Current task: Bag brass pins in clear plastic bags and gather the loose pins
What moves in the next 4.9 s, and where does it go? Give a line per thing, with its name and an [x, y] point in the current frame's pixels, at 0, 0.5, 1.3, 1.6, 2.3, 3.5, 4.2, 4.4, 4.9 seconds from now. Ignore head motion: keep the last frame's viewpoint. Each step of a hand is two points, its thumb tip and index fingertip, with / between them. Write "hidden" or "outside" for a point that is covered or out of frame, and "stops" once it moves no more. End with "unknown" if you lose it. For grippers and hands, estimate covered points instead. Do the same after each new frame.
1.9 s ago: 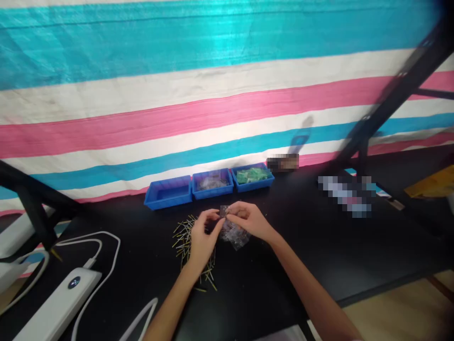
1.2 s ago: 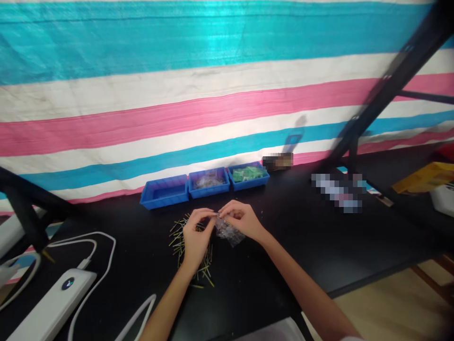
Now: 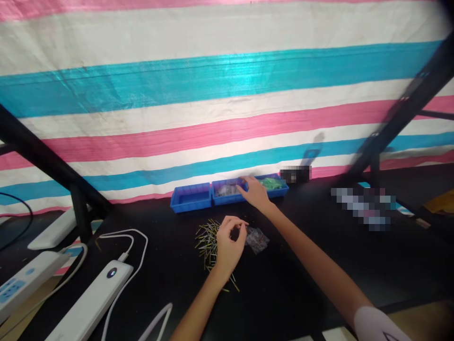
small clear plastic bag of pins: hidden hidden hidden hidden hidden [248, 227] [245, 222] [245, 223] [243, 218]
left hand: [243, 225]/[249, 227] [246, 229]/[252, 231] [246, 230]/[253, 231] [246, 229]/[253, 230] [247, 230]/[254, 230] [242, 225]/[241, 227] [242, 222]/[241, 220] stops
right hand: [238, 186]/[239, 177] [232, 184]/[233, 175] [231, 187]/[233, 183] [232, 187]/[233, 185] [230, 185]/[230, 186] [252, 212]/[248, 219] [246, 222]/[244, 220] stops

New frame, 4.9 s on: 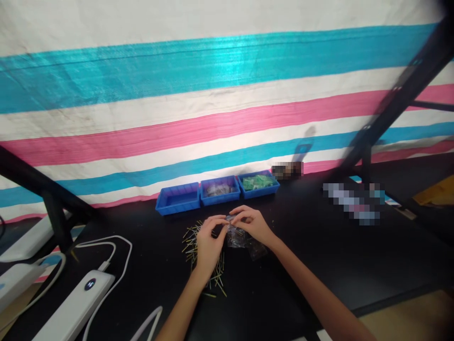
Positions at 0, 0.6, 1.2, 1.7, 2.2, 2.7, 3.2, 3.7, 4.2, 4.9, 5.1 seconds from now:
small clear plastic bag of pins: [231, 220] [222, 203] hidden hidden hidden hidden hidden hidden hidden hidden hidden
small clear plastic bag of pins: [258, 250] [258, 250] [253, 241] [240, 226] [232, 224] [228, 220] [232, 215] [229, 215] [227, 219] [223, 196] hidden
left hand: [227, 225]/[229, 225] [211, 218]/[211, 211] [230, 231]/[233, 223] [238, 236]/[237, 220] [227, 223]/[226, 224] [226, 224]/[226, 224] [224, 223]/[221, 215] [224, 223]/[221, 211] [222, 221]/[222, 221] [215, 221]/[214, 212] [215, 221]/[214, 212]
right hand: [233, 222]/[232, 224] [225, 198]/[225, 201] [252, 256]/[246, 231] [241, 223]/[240, 219] [226, 231]/[224, 221] [232, 224]/[230, 230] [237, 219]/[231, 224] [232, 222]/[226, 221] [232, 219]/[231, 216] [229, 193]/[226, 193] [227, 191]/[230, 179]

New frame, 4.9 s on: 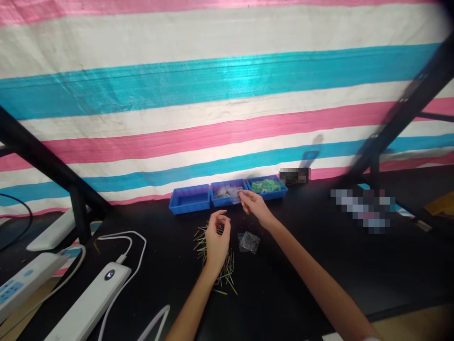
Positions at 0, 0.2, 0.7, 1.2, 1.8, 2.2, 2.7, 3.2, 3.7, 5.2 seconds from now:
small clear plastic bag of pins: [249, 242] [249, 242] [248, 240] [248, 231] [245, 219] [243, 219] [241, 217] [235, 194] hidden hidden
small clear plastic bag of pins: hidden hidden hidden hidden [246, 240] [246, 240] [246, 240] [246, 240] [244, 236] [238, 227]
left hand: [228, 220]/[227, 212] [227, 220]/[227, 212] [230, 221]/[232, 215] [236, 224]/[237, 219] [240, 222]/[242, 223] [237, 223]/[240, 221] [235, 221]/[236, 220] [224, 218]/[220, 209] [225, 221]/[220, 209] [236, 224]/[237, 222]
right hand: [241, 194]/[237, 195] [238, 193]/[241, 182] [251, 246]/[247, 226] [252, 233]/[249, 222] [246, 225]/[241, 213] [247, 223]/[245, 227] [243, 222]/[243, 219] [240, 192]/[239, 193] [243, 251]/[240, 230] [243, 228]/[243, 227]

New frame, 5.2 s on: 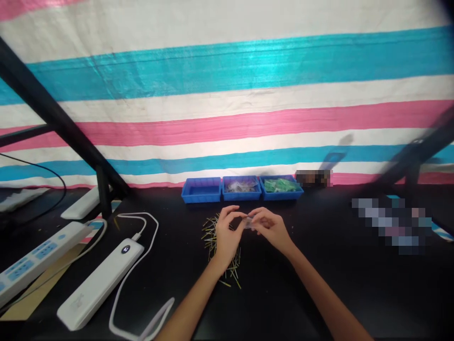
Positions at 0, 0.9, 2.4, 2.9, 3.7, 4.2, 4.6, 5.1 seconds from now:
pile of loose brass pins: [221, 247] [223, 247] [242, 224] [246, 222] [251, 224] [253, 227] stops
left hand: [246, 219]/[247, 218] [213, 239]/[215, 218] [261, 326]/[270, 275] [275, 243]/[286, 240] [252, 219]/[250, 206] [253, 221]/[254, 209] [255, 217]/[257, 212] [253, 214]/[254, 211]
right hand: [253, 224]/[252, 223] [237, 267]/[229, 237] [251, 229]/[247, 210] [268, 212]/[259, 205] [256, 219]/[254, 207] [257, 217]/[256, 214] [263, 212]/[259, 210] [260, 215]/[253, 207]

